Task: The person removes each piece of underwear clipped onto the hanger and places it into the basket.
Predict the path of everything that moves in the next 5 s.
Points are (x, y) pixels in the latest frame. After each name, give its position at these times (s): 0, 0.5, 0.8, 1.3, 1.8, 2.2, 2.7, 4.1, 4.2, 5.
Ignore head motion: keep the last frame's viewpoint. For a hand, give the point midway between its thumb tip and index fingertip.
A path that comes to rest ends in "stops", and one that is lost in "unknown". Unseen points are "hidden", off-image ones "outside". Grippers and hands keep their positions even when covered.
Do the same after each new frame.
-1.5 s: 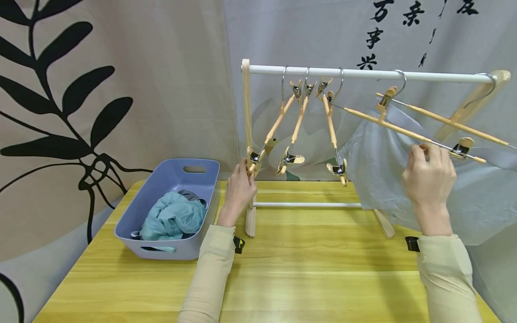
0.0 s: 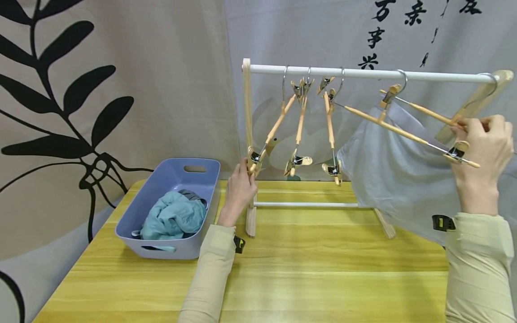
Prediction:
wooden clip hanger: (454, 124) (460, 120) (461, 121) (461, 121) (462, 121) (466, 121) (455, 129) (420, 144) (418, 145) (405, 154)
light gray-blue underwear: (428, 184) (432, 180) (429, 182) (428, 181) (428, 181) (432, 181) (426, 186) (403, 199) (401, 201) (387, 206)
right hand: (455, 122) (460, 119) (460, 119) (461, 120) (464, 118) (468, 120) (459, 127) (422, 144) (419, 145) (407, 154)

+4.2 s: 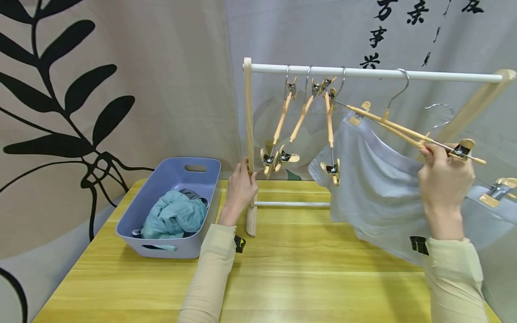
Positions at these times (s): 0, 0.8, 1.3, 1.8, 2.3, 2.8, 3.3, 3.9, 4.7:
wooden clip hanger: (420, 145) (406, 154) (397, 159) (383, 163) (369, 165) (360, 173) (350, 179) (340, 188) (337, 191)
light gray-blue underwear: (402, 201) (388, 206) (380, 208) (370, 211) (358, 212) (351, 215) (339, 221) (332, 228) (330, 231)
left hand: (247, 165) (248, 165) (248, 165) (248, 165) (247, 165) (247, 166) (249, 160) (274, 164) (273, 167)
right hand: (421, 145) (409, 154) (399, 159) (385, 161) (371, 165) (361, 172) (351, 178) (343, 188) (339, 190)

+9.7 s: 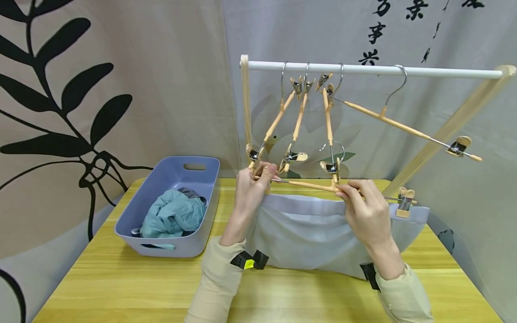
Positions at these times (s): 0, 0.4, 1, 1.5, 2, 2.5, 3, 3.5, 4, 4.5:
wooden clip hanger: (333, 189) (332, 189) (334, 189) (331, 190) (322, 193) (316, 198) (311, 199) (307, 198) stops
light gray-blue underwear: (325, 233) (325, 234) (327, 238) (348, 251) stops
left hand: (272, 168) (272, 169) (274, 169) (272, 171) (280, 172) (299, 195) (295, 196) (290, 194) stops
right hand: (334, 188) (334, 188) (334, 187) (331, 189) (322, 193) (316, 197) (352, 185) (363, 191) stops

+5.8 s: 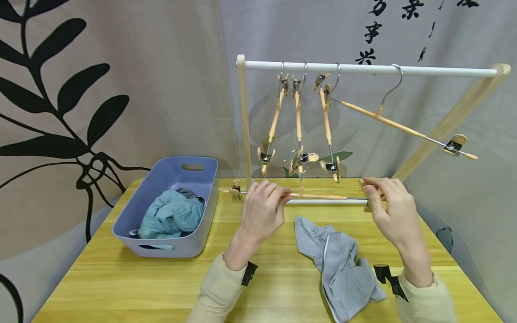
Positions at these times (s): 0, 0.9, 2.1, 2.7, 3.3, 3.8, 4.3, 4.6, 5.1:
wooden clip hanger: (301, 196) (311, 199) (332, 192) (335, 192) (339, 192) (343, 191) stops
light gray-blue underwear: (338, 268) (338, 268) (339, 270) (335, 264) (321, 264) (293, 242) (226, 192) (183, 182) (178, 202)
left hand: (286, 194) (295, 196) (347, 265) (331, 255) (312, 252) (279, 229) (206, 187) (161, 178) (156, 185)
right hand: (357, 184) (319, 201) (340, 194) (344, 194) (347, 194) (351, 193) stops

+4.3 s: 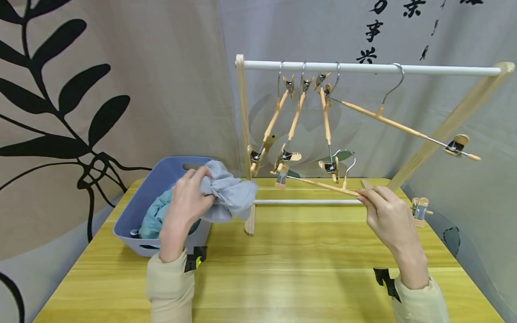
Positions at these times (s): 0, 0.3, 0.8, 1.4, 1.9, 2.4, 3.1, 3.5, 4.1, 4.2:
wooden clip hanger: (344, 191) (345, 191) (346, 191) (347, 191) (351, 191) (353, 190) (356, 190) (360, 189) (369, 186) (370, 186)
light gray-blue underwear: (226, 192) (183, 182) (178, 202) (169, 207) stops
left hand: (206, 187) (161, 178) (156, 185) (182, 179) (210, 175) (230, 169) (243, 166) stops
right hand: (352, 194) (353, 194) (355, 194) (356, 195) (360, 194) (363, 195) (365, 195) (370, 194) (380, 192) (381, 191)

